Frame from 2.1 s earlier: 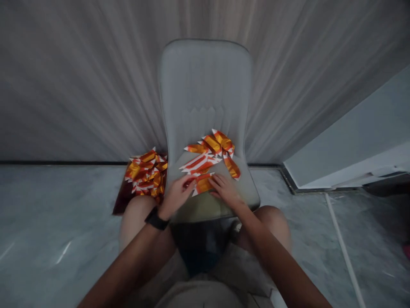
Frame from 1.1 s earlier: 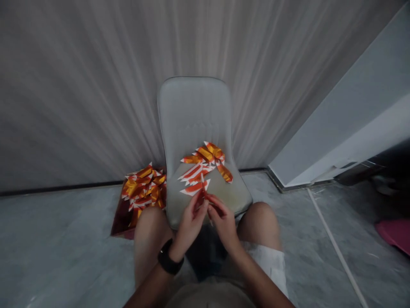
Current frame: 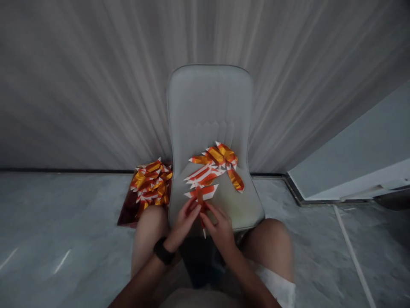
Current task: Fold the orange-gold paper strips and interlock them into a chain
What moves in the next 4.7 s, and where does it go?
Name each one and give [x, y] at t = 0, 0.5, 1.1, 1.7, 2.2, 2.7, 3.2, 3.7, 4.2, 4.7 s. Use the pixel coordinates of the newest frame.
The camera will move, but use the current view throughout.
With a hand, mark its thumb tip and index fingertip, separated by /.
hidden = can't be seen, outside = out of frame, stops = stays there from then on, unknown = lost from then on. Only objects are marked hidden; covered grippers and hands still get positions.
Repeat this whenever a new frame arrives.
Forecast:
orange-gold folded paper with white tips: [201, 208] [191, 207] [199, 207] [210, 212] [209, 213] [209, 219] [208, 224] [210, 225] [214, 211] [212, 207]
left hand: [200, 207]/[198, 198] [189, 212]/[191, 203] [196, 205]/[196, 207] [205, 213]/[207, 214] [201, 211]/[204, 214] [204, 209]/[206, 211] [203, 214]/[204, 218] [203, 208]/[205, 214] [209, 213]/[208, 220] [207, 215]/[205, 224]
right hand: [203, 215]/[204, 204] [198, 219]/[195, 208] [205, 212]/[201, 211] [216, 210]/[213, 207] [214, 204]/[211, 210] [214, 212]/[212, 217] [211, 208]/[209, 211] [213, 208]/[211, 214] [220, 212]/[218, 220] [218, 212]/[218, 221]

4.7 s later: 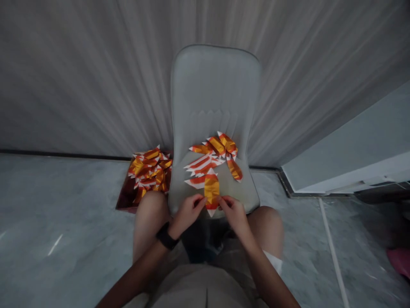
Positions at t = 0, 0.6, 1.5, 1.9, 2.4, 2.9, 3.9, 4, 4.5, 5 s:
orange-gold folded paper with white tips: [212, 191] [210, 190] [209, 140] [203, 145] stops
orange-gold folded paper with white tips: hidden hidden hidden hidden hidden [210, 177] [206, 196] [207, 195] [205, 194] [207, 201]
left hand: [207, 198]/[205, 206] [204, 198]/[201, 206] [191, 193]/[193, 197] [191, 195]/[192, 198] [191, 196]/[192, 199] [192, 196]/[193, 198] [207, 189]/[210, 187] [208, 189]/[210, 186] [204, 188]/[208, 185] [208, 192]/[209, 187]
right hand: [218, 195]/[217, 203] [217, 199]/[217, 208] [213, 144]/[214, 148] [210, 176]/[207, 172] [194, 171]/[194, 164] [214, 179]/[209, 173] [209, 198]/[211, 187] [208, 198]/[209, 186] [205, 201]/[209, 186] [209, 202]/[210, 189]

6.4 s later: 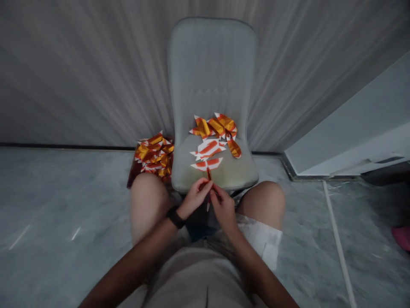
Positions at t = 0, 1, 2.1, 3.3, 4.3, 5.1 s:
orange-gold folded paper with white tips: [209, 186] [211, 140] [210, 147] [211, 141] [213, 114] [208, 120]
left hand: [214, 183]/[214, 186] [211, 136]/[212, 141] [208, 138]/[205, 146] [209, 144]/[209, 149] [207, 150]/[206, 145] [208, 151]/[209, 151]
right hand: [212, 191]/[209, 182] [211, 139]/[209, 137] [215, 142]/[214, 148] [215, 143]/[220, 152] [217, 107]/[221, 109] [212, 157]/[212, 150]

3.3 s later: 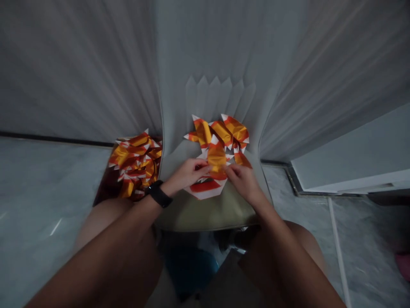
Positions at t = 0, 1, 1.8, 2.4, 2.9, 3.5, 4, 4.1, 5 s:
orange-gold folded paper with white tips: [217, 160] [222, 117] [213, 125] stops
orange-gold folded paper with white tips: hidden hidden [212, 174] [217, 171] [208, 160] [210, 169] [213, 165] [215, 165] [217, 175]
left hand: [215, 166]/[212, 172] [208, 168]/[208, 160] [210, 171]/[211, 169] [193, 150]/[196, 149] [213, 154]/[212, 147] [214, 161]/[215, 154] [207, 161]/[205, 158] [208, 162]/[206, 166] [211, 167]/[205, 173]
right hand: [223, 165]/[228, 178] [229, 109]/[235, 111] [214, 177]/[215, 168] [231, 172]/[228, 171] [215, 172]/[211, 163] [216, 174]/[212, 168] [221, 167]/[217, 170] [222, 166]/[218, 169] [222, 164]/[224, 178]

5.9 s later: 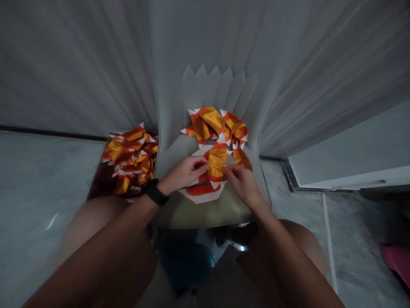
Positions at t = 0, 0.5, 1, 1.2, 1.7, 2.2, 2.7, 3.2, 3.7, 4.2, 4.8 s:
orange-gold folded paper with white tips: [218, 161] [217, 155] [216, 153] [214, 154] [247, 120] [224, 106] stops
orange-gold folded paper with white tips: [208, 176] [208, 176] [208, 176] [208, 176] [208, 176] [208, 176] [208, 176] [208, 176] [198, 181] [202, 190] [212, 197]
left hand: [211, 165]/[212, 169] [211, 159]/[211, 163] [212, 165]/[208, 171] [211, 165]/[209, 171] [203, 162]/[203, 167] [199, 153]/[200, 158] [206, 176]/[205, 172] [198, 167]/[198, 167] [195, 170]/[193, 169] [185, 175]/[190, 175] [216, 212]/[219, 198]
right hand: [223, 167]/[222, 174] [223, 167]/[221, 173] [225, 167]/[224, 173] [223, 166]/[222, 172] [261, 129]/[258, 135] [245, 146]/[241, 145] [221, 184]/[224, 166] [213, 180]/[208, 172] [210, 189]/[208, 177] [219, 195]/[213, 184] [219, 212]/[213, 196]

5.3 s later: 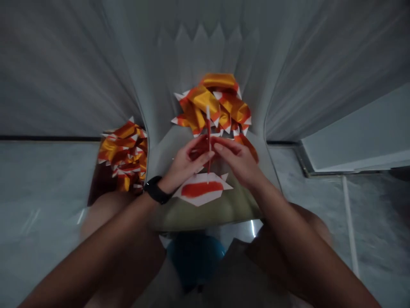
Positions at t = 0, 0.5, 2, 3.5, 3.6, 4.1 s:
orange-gold folded paper with white tips: [209, 145] [210, 142] [206, 155] [206, 165] [206, 166] [210, 162]
left hand: [213, 153]/[211, 135] [210, 155]/[209, 134] [200, 145]/[199, 152] [197, 144]/[197, 152] [199, 146]/[199, 154] [200, 145]/[201, 154]
right hand: [214, 147]/[210, 139] [209, 146]/[209, 139] [213, 153]/[213, 157] [212, 150]/[215, 159] [212, 150]/[214, 159] [216, 144]/[219, 158]

